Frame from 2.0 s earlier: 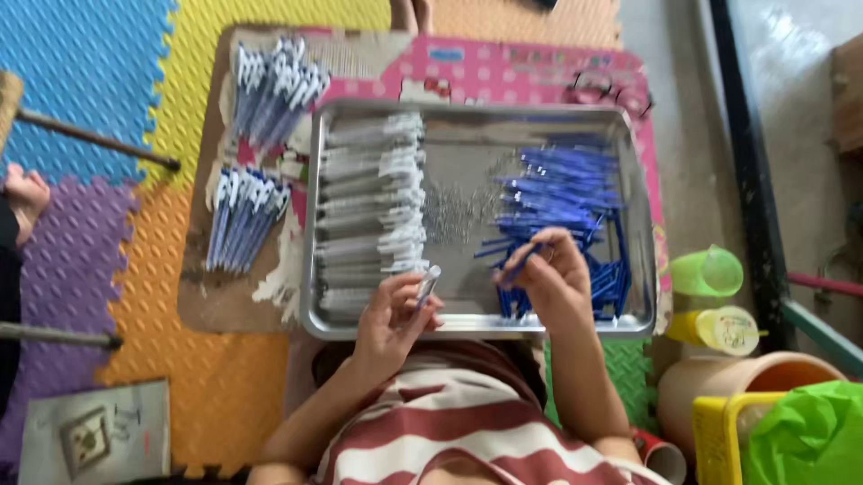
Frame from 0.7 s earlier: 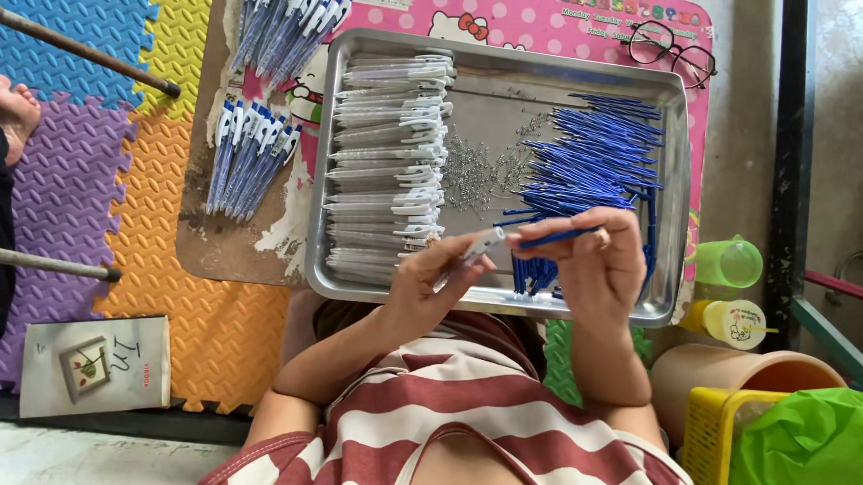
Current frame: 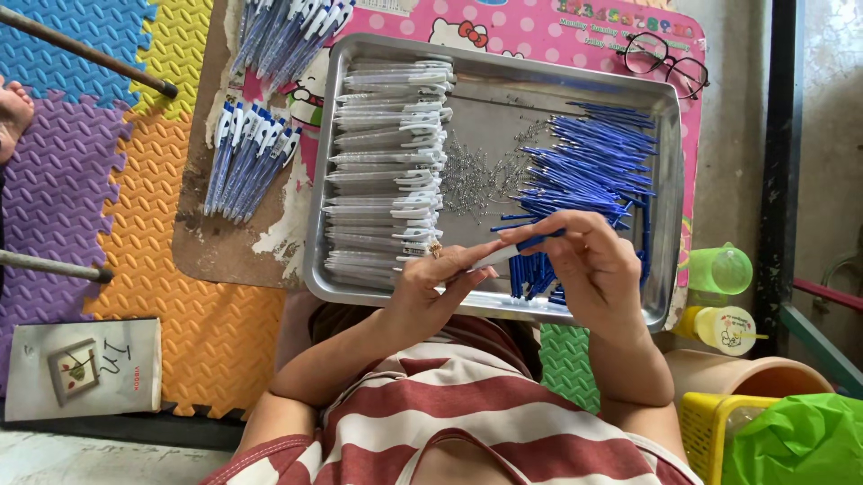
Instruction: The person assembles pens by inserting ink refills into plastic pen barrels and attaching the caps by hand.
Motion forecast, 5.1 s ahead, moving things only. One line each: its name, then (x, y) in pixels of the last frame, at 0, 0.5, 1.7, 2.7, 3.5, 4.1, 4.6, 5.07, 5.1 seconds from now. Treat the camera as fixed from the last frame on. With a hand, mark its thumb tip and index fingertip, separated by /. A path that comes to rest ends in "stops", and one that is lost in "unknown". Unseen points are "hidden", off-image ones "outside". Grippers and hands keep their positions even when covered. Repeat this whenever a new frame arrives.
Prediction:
clear pen barrel with white clip: (485, 261) (489, 255) (508, 261) (512, 255) (505, 261) (522, 283) (505, 281) hidden hidden
left hand: (483, 271)/(498, 242) (490, 270)/(501, 243) (494, 305)/(525, 277) (495, 300)/(527, 273) (488, 280)/(501, 272) (494, 300)/(508, 295) (482, 293)/(499, 280) (246, 46)/(240, 19) (244, 37)/(240, 8)
right hand: (550, 242)/(540, 229) (536, 228)/(521, 224) (532, 253)/(509, 206) (547, 215)/(516, 212) (475, 270)/(461, 246) (560, 279)/(502, 298) (490, 304)/(493, 250) (589, 272)/(595, 249) (586, 271)/(592, 249)

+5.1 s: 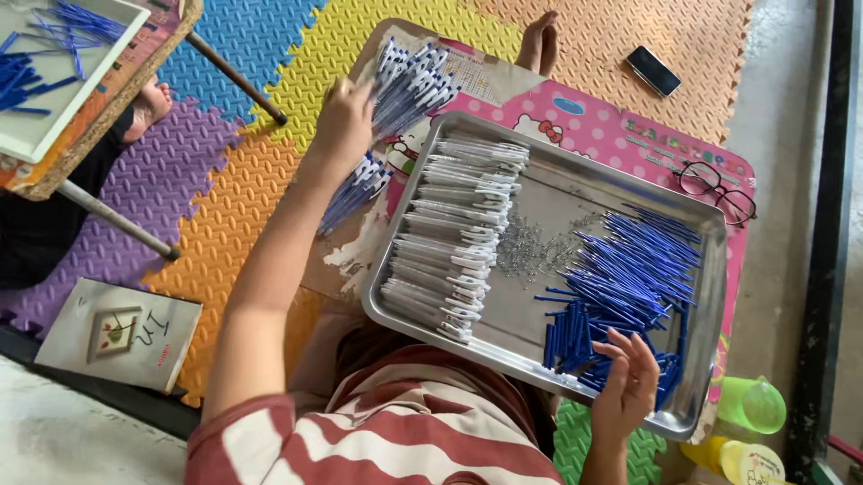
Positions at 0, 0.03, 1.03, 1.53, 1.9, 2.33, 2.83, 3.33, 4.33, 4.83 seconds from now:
thin blue ink refill: hidden hidden hidden hidden hidden (646, 313) (603, 322) (640, 353) (566, 324) (581, 327)
left hand: (371, 102)/(373, 82) (370, 95)/(375, 74) (444, 99)/(442, 59) (532, 240)/(535, 241) (530, 244)/(534, 242) (562, 281)/(572, 277) (561, 341)/(569, 331) (560, 334)/(570, 303) (538, 278)/(555, 262) (485, 203)/(485, 202)
right hand: (623, 358)/(632, 337) (619, 357)/(629, 336) (606, 352)/(609, 335) (603, 296)/(593, 272) (616, 300)/(614, 299) (673, 314)/(673, 308) (577, 296)/(587, 299) (645, 355)/(633, 347) (575, 329)/(569, 318) (589, 332)/(581, 320)

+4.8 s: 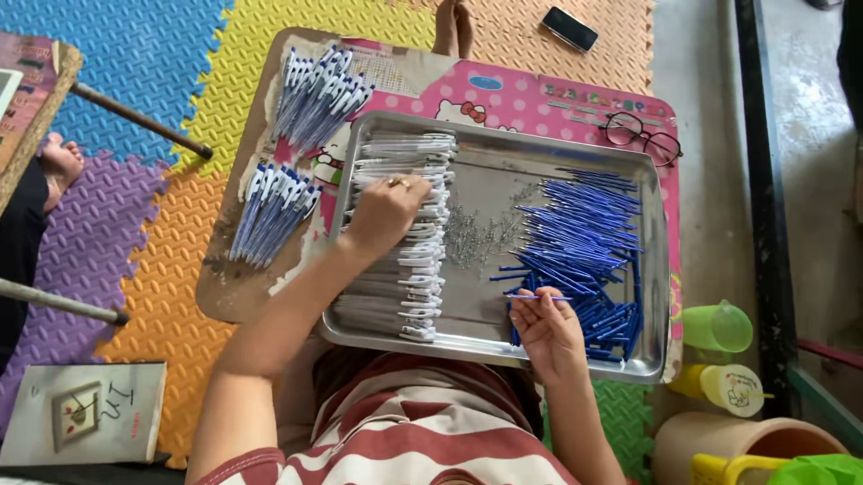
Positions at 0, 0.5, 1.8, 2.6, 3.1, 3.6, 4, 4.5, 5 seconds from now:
thin blue ink refill: (539, 298) (556, 305) hidden hidden hidden hidden hidden hidden hidden
clear pen barrel with white clip: hidden (441, 244) (402, 329) (446, 324) (468, 329) (478, 334) (483, 327) (500, 319) (498, 316)
blue pen plunger: hidden hidden hidden (568, 328) (516, 333) (520, 319) (523, 307) (527, 292) hidden
left hand: (422, 196)/(422, 195) (455, 268)/(472, 258) (398, 335)/(401, 321) (451, 338)/(455, 310) (490, 342)/(492, 316) (487, 342)/(503, 318) (488, 342)/(504, 314) (488, 355)/(505, 355) (489, 353)/(504, 349)
right hand: (548, 300)/(538, 291) (553, 305)/(551, 304) (480, 304)/(469, 286) (576, 332)/(575, 317) (520, 339)/(516, 329) (535, 314)/(537, 310) (505, 310)/(501, 304) (535, 305)/(515, 268) (519, 311)/(502, 274)

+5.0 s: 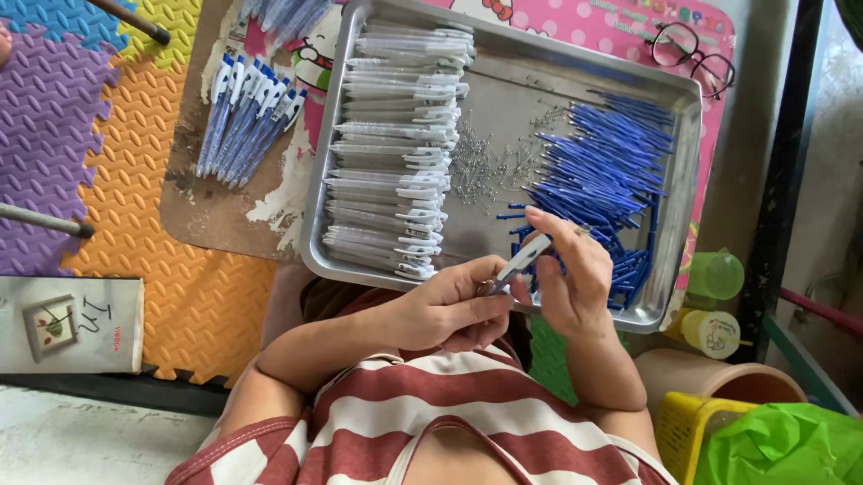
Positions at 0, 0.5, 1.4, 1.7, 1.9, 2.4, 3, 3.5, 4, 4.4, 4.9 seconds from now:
clear pen barrel with white clip: (519, 263) (513, 264) (500, 275) hidden hidden hidden hidden hidden hidden hidden hidden
thin blue ink refill: hidden hidden hidden hidden hidden hidden hidden hidden hidden (618, 225) (548, 250)
left hand: (504, 302)/(521, 299) (500, 280)/(515, 271) (487, 293)/(510, 267) (238, 118)/(232, 101) (239, 102)/(217, 69) (293, 105)/(275, 74) (483, 149)/(490, 152) (511, 152)/(518, 148) (532, 254)/(534, 245) (488, 239)/(486, 230) (496, 250)/(498, 236)
right hand: (545, 259)/(528, 214) (523, 273)/(474, 249) (489, 288)/(488, 232) (565, 259)/(570, 227) (562, 264)/(569, 232) (551, 261)/(554, 236) (537, 260)/(530, 248) (599, 168)/(603, 146) (603, 165)/(604, 163) (592, 211)/(602, 212) (538, 256)/(525, 247)

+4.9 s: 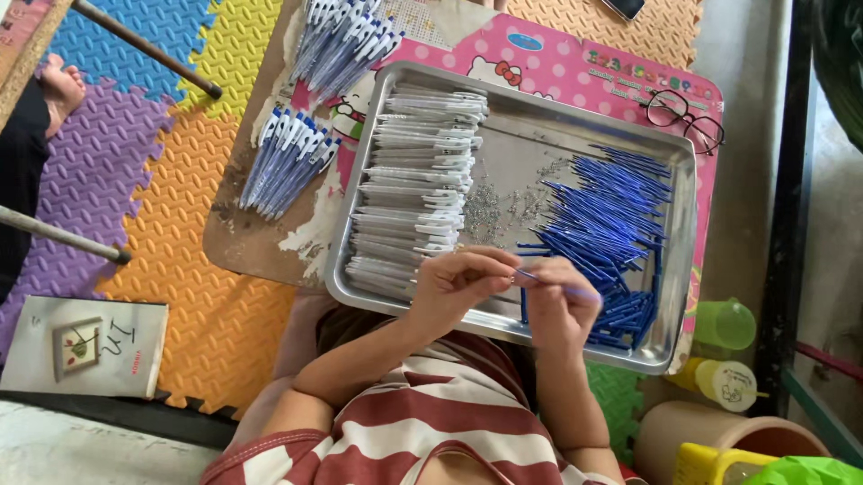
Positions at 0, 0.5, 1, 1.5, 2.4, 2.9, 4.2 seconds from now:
thin blue ink refill: (556, 284) (577, 300) (547, 281) (572, 287) (570, 288) (501, 292) (557, 249)
clear pen barrel with white clip: hidden hidden hidden hidden (483, 243) (454, 310) (485, 275)
left hand: (508, 282)/(509, 269) (497, 285)/(495, 273) (509, 286)/(510, 286) (446, 170)/(447, 172) (471, 247)/(490, 242) (456, 329)/(463, 303) (454, 212)/(522, 238)
right hand: (547, 289)/(535, 281) (599, 310)/(574, 300) (550, 285)/(529, 279) (594, 291)/(584, 279) (581, 297)/(563, 286) (484, 300)/(519, 260) (578, 246)/(562, 238)

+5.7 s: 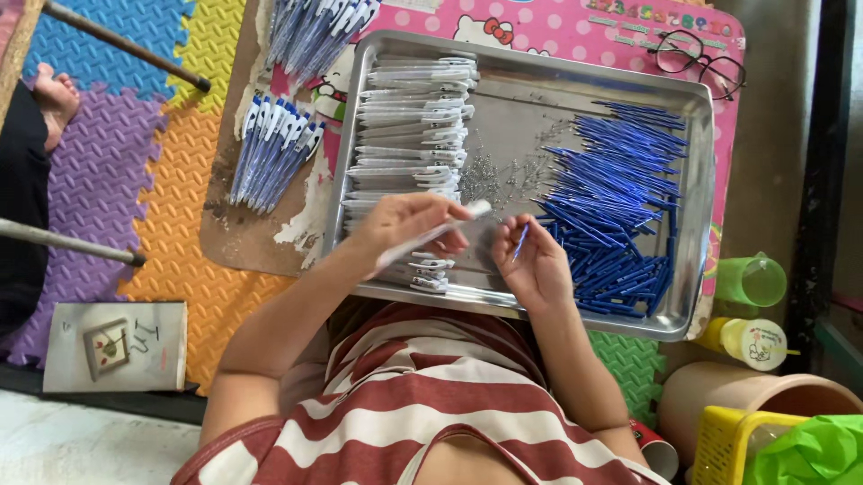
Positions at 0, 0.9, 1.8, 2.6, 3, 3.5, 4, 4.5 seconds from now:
thin blue ink refill: (519, 244) (585, 234) (540, 248) hidden hidden hidden hidden hidden
clear pen barrel with white clip: (431, 234) (358, 214) (477, 272) (428, 250) (447, 240) (474, 250) (485, 267) (498, 260)
blue pen plunger: hidden hidden hidden hidden (517, 240) (534, 253) (539, 233) (532, 224)
left hand: (442, 211)/(467, 215) (388, 233)/(383, 199) (474, 284)/(489, 260) (429, 267)/(433, 238) (448, 263)/(447, 231) (479, 277)/(481, 241) (483, 287)/(493, 253) (492, 287)/(502, 250)
right hand: (533, 220)/(524, 219) (604, 224)/(581, 225) (597, 225)/(580, 221) (537, 228)/(536, 236) (523, 253)/(525, 244) (537, 254)/(523, 251) (543, 232)/(539, 224) (519, 226)/(514, 227)

